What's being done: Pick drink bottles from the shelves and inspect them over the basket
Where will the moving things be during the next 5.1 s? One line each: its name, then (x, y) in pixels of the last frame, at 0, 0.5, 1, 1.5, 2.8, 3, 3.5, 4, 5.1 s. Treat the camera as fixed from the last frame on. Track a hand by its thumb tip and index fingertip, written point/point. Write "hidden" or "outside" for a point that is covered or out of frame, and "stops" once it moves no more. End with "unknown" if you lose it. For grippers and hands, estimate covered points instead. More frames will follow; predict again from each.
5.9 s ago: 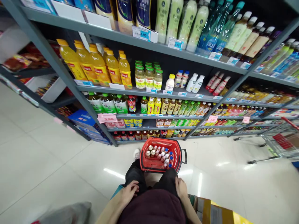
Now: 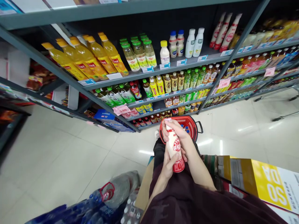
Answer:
white drink bottle with red label and pink cap: (174, 146) (178, 136) (179, 140) (178, 140) (179, 139) (179, 140) (178, 140) (180, 140) (185, 135)
left hand: (178, 154)/(174, 140) (178, 153)/(173, 144) (175, 152)/(184, 154) (175, 156)/(180, 155) (176, 154)/(179, 151) stops
right hand: (164, 122)/(163, 126) (177, 110)/(178, 116) (177, 110)/(174, 117) (178, 109)/(174, 117) (182, 109)/(177, 118) (181, 109)/(176, 117) (181, 110)/(176, 118) (185, 110)/(181, 118) (194, 107)/(189, 114)

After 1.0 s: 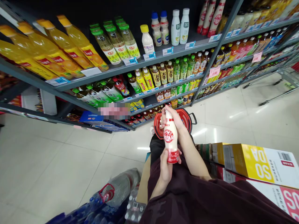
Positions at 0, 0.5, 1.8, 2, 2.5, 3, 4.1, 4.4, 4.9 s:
white drink bottle with red label and pink cap: (171, 136) (169, 136) (170, 135) (170, 136) (170, 136) (172, 135) (176, 130) (173, 131) (167, 133)
left hand: (167, 149)/(176, 149) (167, 154)/(173, 151) (168, 150)/(172, 147) (168, 150)/(172, 147) (167, 150)/(173, 146) (171, 151)/(171, 144) (175, 152)/(170, 147) (174, 151)/(169, 142) (170, 149)/(161, 139)
right hand: (165, 105)/(163, 113) (167, 103)/(163, 113) (170, 103)/(166, 113) (170, 104)/(166, 113) (169, 104)/(166, 113) (174, 104)/(171, 113) (184, 99)/(179, 108) (177, 101)/(174, 108) (168, 106)/(169, 110)

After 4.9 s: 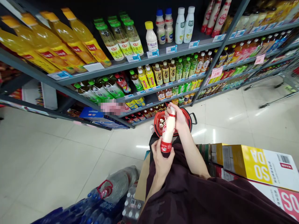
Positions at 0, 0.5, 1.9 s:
right hand: (170, 104)/(171, 108) (170, 104)/(170, 108) (155, 117)/(158, 117)

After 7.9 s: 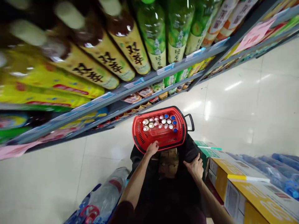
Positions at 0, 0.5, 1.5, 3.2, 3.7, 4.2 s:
white drink bottle with red label and pink cap: (160, 126) (161, 131) (163, 143) outside outside outside
right hand: (185, 160)/(200, 153) (187, 160)/(201, 154) (186, 159)/(200, 154) (150, 219)/(144, 216) outside outside

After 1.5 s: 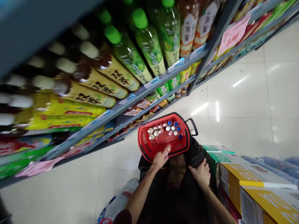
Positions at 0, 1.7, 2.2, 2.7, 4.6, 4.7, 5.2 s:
white drink bottle with red label and pink cap: (167, 151) outside outside outside outside outside outside
left hand: (166, 157)/(167, 150) outside outside outside/(147, 222) outside/(143, 217) outside/(144, 223) outside/(142, 220)
right hand: (191, 165)/(205, 159) outside outside outside outside stops

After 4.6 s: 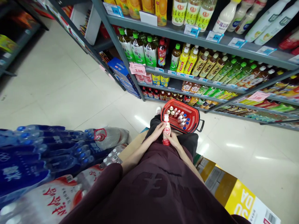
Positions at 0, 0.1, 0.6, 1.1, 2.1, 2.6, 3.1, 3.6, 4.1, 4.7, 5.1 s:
white drink bottle with red label and pink cap: (166, 130) (168, 129) (168, 131) (168, 131) (169, 130) (177, 133) (174, 133) (171, 130) stops
left hand: (166, 126)/(168, 124) (166, 127)/(168, 126) (167, 126)/(169, 123) (168, 126)/(170, 123) (167, 129)/(168, 123) (174, 138)/(173, 122) (173, 134)/(172, 122) (169, 127)/(170, 124) (171, 132)/(171, 126) (171, 133)/(168, 126) (171, 136)/(168, 126)
right hand: (164, 133)/(164, 133) (164, 133)/(166, 132) (165, 132)/(167, 131) (165, 131)/(166, 132) (173, 127)/(165, 135) (179, 131)/(168, 136) (176, 128)/(167, 134) (175, 127)/(168, 128) (172, 131)/(172, 128) (172, 130)/(171, 128) (169, 133)/(170, 128)

